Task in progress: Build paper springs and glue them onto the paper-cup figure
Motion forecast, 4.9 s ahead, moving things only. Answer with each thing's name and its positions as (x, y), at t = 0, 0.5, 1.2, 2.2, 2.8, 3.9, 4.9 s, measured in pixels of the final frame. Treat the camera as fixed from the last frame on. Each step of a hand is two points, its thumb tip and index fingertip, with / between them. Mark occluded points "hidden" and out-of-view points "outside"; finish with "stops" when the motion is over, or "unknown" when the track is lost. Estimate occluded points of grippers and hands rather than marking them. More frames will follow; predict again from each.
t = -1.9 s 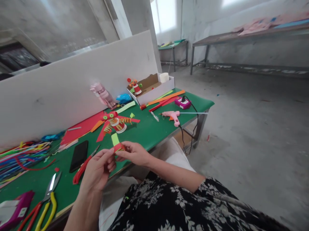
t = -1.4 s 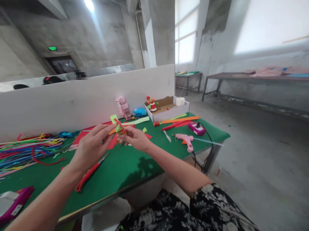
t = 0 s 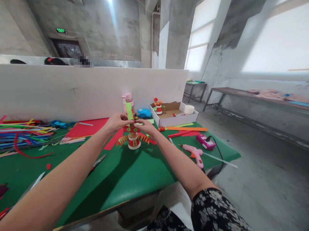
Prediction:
red, orange and green folded paper spring: (131, 119) (132, 120) (133, 121) (120, 134) (102, 179) (116, 184) (116, 190)
left hand: (136, 122)/(130, 122) (136, 122)/(131, 123) (127, 118)/(124, 119) (118, 130)/(117, 129) (95, 183)/(96, 183) (114, 190)/(111, 186) (113, 193)/(114, 192)
right hand: (134, 124)/(131, 123) (132, 127)/(130, 124) (131, 128)/(131, 125) (122, 142)/(123, 139) (116, 178)/(122, 181) (120, 187)/(117, 190) (122, 190)/(119, 192)

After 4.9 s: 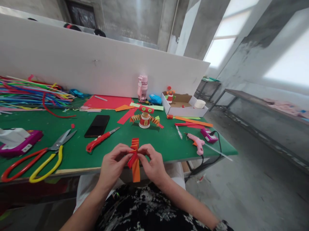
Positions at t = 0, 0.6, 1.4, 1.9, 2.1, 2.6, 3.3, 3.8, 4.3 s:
red, orange and green folded paper spring: (135, 151) (139, 146) (140, 153) (141, 149) (142, 149) (146, 152) (150, 156) (147, 155) (139, 153)
left hand: (133, 152)/(133, 152) (137, 148)/(137, 154) (140, 155)/(136, 144) (136, 153)/(134, 148) (140, 154)/(138, 151) (138, 157)/(145, 150) (128, 150)/(131, 148) (133, 151)/(136, 154) (138, 157)/(138, 162)
right hand: (140, 152)/(137, 153) (142, 153)/(138, 152) (142, 153)/(145, 153) (144, 150)/(145, 151) (144, 150)/(144, 151) (144, 150)/(145, 151) (152, 162)/(152, 161) (149, 156)/(149, 158) (140, 157)/(140, 158)

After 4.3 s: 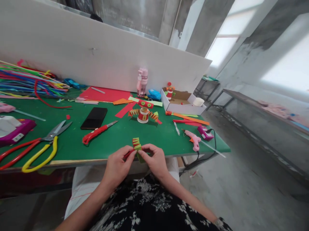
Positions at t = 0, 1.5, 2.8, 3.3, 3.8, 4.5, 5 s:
red, orange and green folded paper spring: (137, 147) (154, 144) (150, 145) (142, 141) stops
pink hot glue gun: (194, 138) (194, 138) (194, 138) (194, 138) (194, 136) (164, 144) (160, 145)
left hand: (136, 150)/(136, 156) (154, 146)/(149, 145) (152, 149)/(148, 149) (142, 142)/(137, 141) (144, 138)/(139, 139) stops
right hand: (139, 151)/(138, 152) (154, 146)/(153, 148) (151, 148)/(150, 149) (199, 143)/(199, 149) (197, 141)/(194, 144) (164, 152)/(158, 149) (160, 153)/(156, 145)

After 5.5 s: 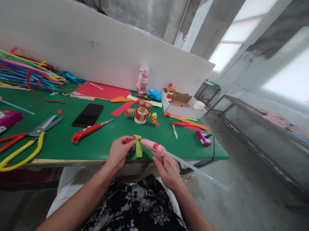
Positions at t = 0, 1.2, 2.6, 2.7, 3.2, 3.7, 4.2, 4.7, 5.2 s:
red, orange and green folded paper spring: (137, 143) (138, 143) (130, 153) (130, 154) (131, 153) (132, 155) (132, 158) (136, 156) (138, 153)
pink hot glue gun: (154, 148) (158, 147) (176, 146) stops
left hand: (140, 139)/(136, 140) (140, 140)/(136, 140) (131, 153)/(128, 152) (130, 155)/(128, 154) (127, 154)/(129, 156) (129, 155)/(130, 158) (130, 156)/(131, 159) (130, 154)/(133, 158) (130, 159)/(141, 156)
right hand: (155, 157)/(151, 148) (158, 154)/(155, 152) (148, 147)/(147, 149) (140, 151)/(140, 153) (142, 152)/(141, 153) (138, 154)/(133, 151) (132, 161)/(129, 163) (134, 154)/(131, 154) (140, 149)/(136, 151)

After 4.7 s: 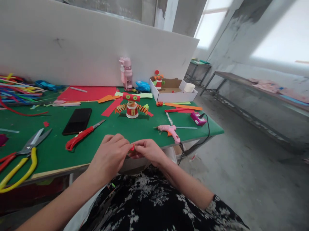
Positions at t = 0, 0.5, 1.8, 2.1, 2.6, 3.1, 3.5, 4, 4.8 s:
red, orange and green folded paper spring: (133, 149) (134, 145) (133, 140) (134, 138) (134, 141) (134, 142) (135, 143) (137, 149) (136, 144)
left hand: (127, 148)/(131, 151) (127, 153)/(137, 147) (139, 142)/(134, 145) (137, 140)/(135, 144) (136, 143)/(130, 146) (136, 144)/(132, 142) (133, 144)/(134, 145) (131, 148)/(138, 147) (131, 145)/(136, 145)
right hand: (130, 147)/(128, 148) (134, 141)/(132, 144) (135, 141)/(136, 140) (137, 137)/(136, 133) (134, 143)/(135, 139) (135, 145)/(137, 139) (134, 144)/(139, 140) (136, 145)/(140, 140) (138, 142)/(138, 140)

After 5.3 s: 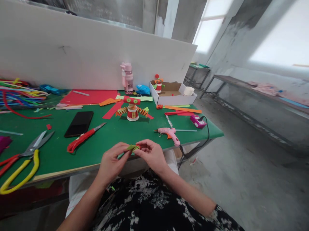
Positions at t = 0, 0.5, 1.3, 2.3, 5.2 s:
scissors with red and yellow handles: (24, 155) (24, 155) (24, 155) (24, 155) (119, 171)
left hand: (133, 150)/(136, 150) (127, 145)/(128, 144) (128, 144)/(126, 146) (130, 147)/(134, 149) (105, 183)/(121, 161)
right hand: (132, 151)/(135, 146) (133, 153)/(138, 140) (132, 154)/(133, 142) (135, 150)/(136, 148) (135, 154)/(133, 153)

